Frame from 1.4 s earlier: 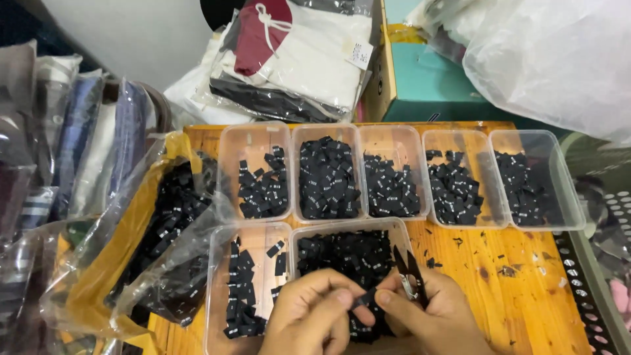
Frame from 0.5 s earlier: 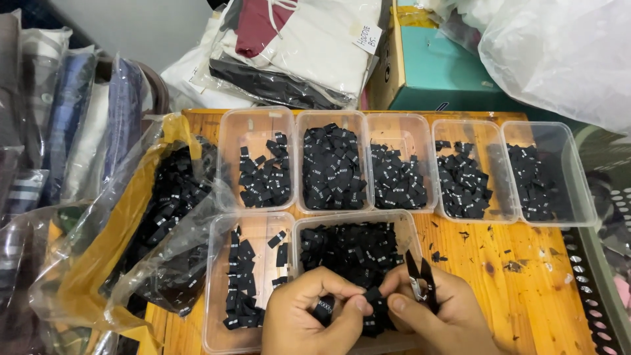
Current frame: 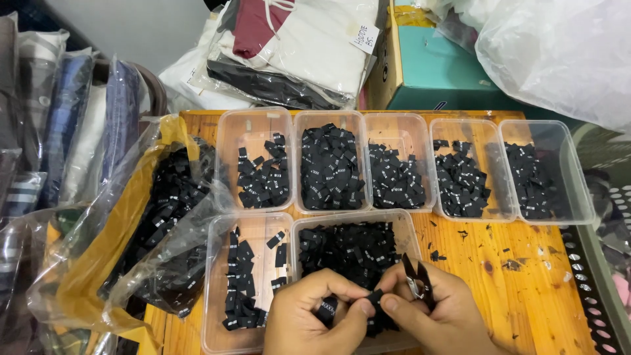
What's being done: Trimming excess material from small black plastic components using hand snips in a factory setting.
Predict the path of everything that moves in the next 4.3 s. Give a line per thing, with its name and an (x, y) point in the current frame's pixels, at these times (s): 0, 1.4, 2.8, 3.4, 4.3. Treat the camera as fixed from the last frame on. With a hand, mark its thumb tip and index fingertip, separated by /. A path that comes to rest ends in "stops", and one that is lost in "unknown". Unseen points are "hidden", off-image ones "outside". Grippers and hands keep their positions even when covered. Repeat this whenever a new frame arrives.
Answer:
black thread snips: (418, 283) (418, 286) (376, 283) (376, 287) (377, 291)
small black size label: (375, 297) (373, 300) (352, 273) (347, 272) (351, 278)
small black size label: (326, 310) (330, 306) (311, 296) (312, 296) (310, 301)
left hand: (368, 299)/(368, 303) (372, 303)/(369, 302) (348, 277)/(347, 270) (343, 275)/(344, 270) (349, 281)/(348, 275)
right hand: (383, 297)/(382, 295) (383, 299)/(384, 297) (389, 298)/(369, 300) (379, 301)/(364, 288) (379, 303)/(363, 291)

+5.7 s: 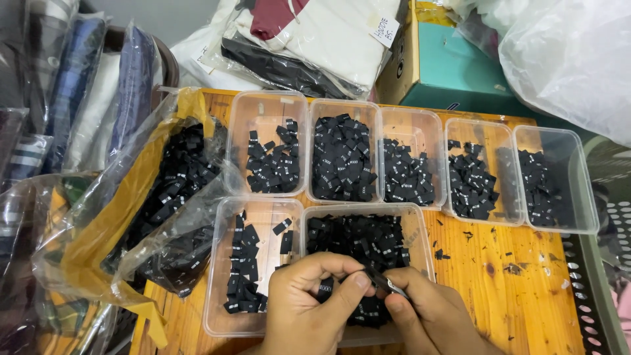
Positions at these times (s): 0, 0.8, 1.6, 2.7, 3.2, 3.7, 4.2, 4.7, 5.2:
black thread snips: (388, 285) (388, 284) (418, 274) (406, 193) (358, 273) (388, 269) (384, 296) (419, 257) (419, 257)
small black size label: (368, 271) (369, 272) (387, 277) hidden hidden hidden hidden hidden hidden
small black size label: (324, 289) (327, 289) (338, 293) (322, 268) (323, 273) (354, 261) (363, 266) (369, 271) (373, 275)
left hand: (365, 271)/(368, 276) (367, 272)/(369, 277) (381, 283)/(386, 269) (283, 249)/(332, 229) (293, 274)/(332, 239) (357, 271)/(353, 263) (359, 272)/(361, 261) (364, 277)/(364, 270) (368, 287)/(366, 257)
right hand: (389, 296)/(375, 291) (390, 297)/(378, 290) (399, 285)/(392, 272) (383, 192)/(392, 153) (336, 288)/(337, 263) (366, 274)/(369, 261) (369, 293)/(369, 271) (388, 273)/(384, 270) (383, 272)/(386, 272)

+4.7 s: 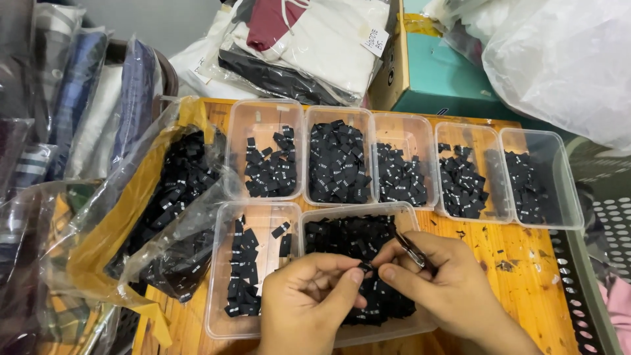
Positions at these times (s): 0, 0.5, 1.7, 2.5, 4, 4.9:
black thread snips: (413, 252) (412, 253) (412, 255) (414, 256) (419, 269) (418, 266)
left hand: (361, 273)/(361, 266) (365, 281)/(362, 252) (364, 274)/(364, 264) stops

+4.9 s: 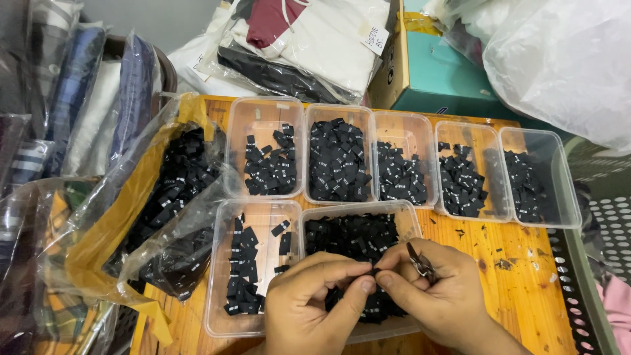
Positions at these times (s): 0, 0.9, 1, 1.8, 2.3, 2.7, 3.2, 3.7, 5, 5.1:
black thread snips: (420, 264) (379, 266) (376, 267) (371, 277) stops
small black size label: (375, 271) (343, 257) (346, 259) (347, 265) stops
left hand: (371, 276)/(369, 266) (337, 258)/(340, 256) (339, 260)/(340, 258) (340, 267)/(340, 263) stops
right hand: (380, 273)/(381, 271) (380, 279)/(365, 272) (381, 283)/(365, 278) (372, 292)/(359, 277) (372, 294)/(360, 275) (371, 296)/(361, 274) (369, 295)/(359, 275) stops

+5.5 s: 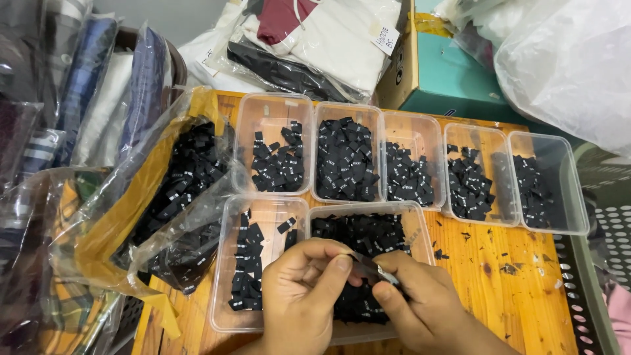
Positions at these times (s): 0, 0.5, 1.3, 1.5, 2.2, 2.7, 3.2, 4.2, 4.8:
black thread snips: (380, 272) (382, 273) (419, 269) (419, 264) (392, 267) (381, 281) (381, 281) (380, 279) (382, 275)
small black size label: (352, 255) (354, 258) (381, 282) (384, 278) (365, 264) (359, 272) (358, 271) stops
left hand: (346, 257)/(347, 257) (349, 262)/(350, 255) (371, 275)/(375, 272) (376, 276)/(378, 271) (354, 263)/(355, 261) (354, 270)/(356, 267) stops
right hand: (379, 288)/(366, 271) (383, 290)/(371, 271) (394, 286)/(393, 280) (395, 279)/(393, 275) (405, 281)/(378, 277) (386, 300)/(370, 284) (387, 300)/(372, 282) (383, 299)/(373, 280) (389, 293)/(376, 274)

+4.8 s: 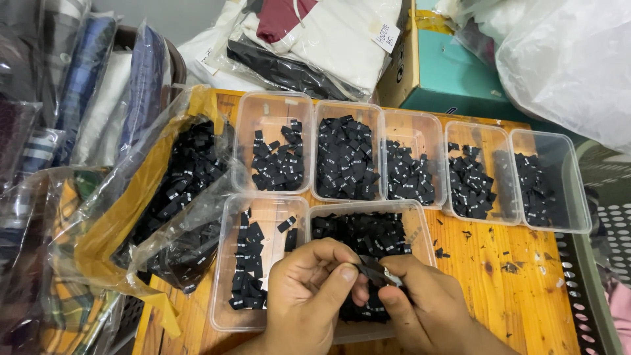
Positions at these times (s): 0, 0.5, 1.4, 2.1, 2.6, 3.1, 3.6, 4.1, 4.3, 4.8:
black thread snips: (383, 274) (380, 278) (370, 270) (364, 262) (361, 262) (361, 259) (361, 262) (362, 263) (387, 262) (401, 263)
small black size label: (357, 265) (358, 266) (350, 250) (344, 246) (343, 248) (343, 247) (345, 251) (346, 252) (359, 258) (373, 272)
left hand: (351, 267)/(355, 265) (353, 267)/(354, 262) (341, 251)/(344, 251) (339, 249)/(342, 250) (338, 250)/(342, 253) (339, 250)/(342, 253) (342, 254)/(344, 258) (344, 255)/(343, 259) (356, 260)/(353, 260) (370, 273)/(369, 278)
right hand: (389, 291)/(376, 273) (384, 295)/(374, 274) (382, 271)/(366, 288) (380, 262)/(368, 291) (375, 268)/(362, 288) (375, 267)/(366, 289) (375, 270)/(359, 285) (374, 269)/(359, 284) (396, 260)/(371, 272) (411, 276)/(386, 257)

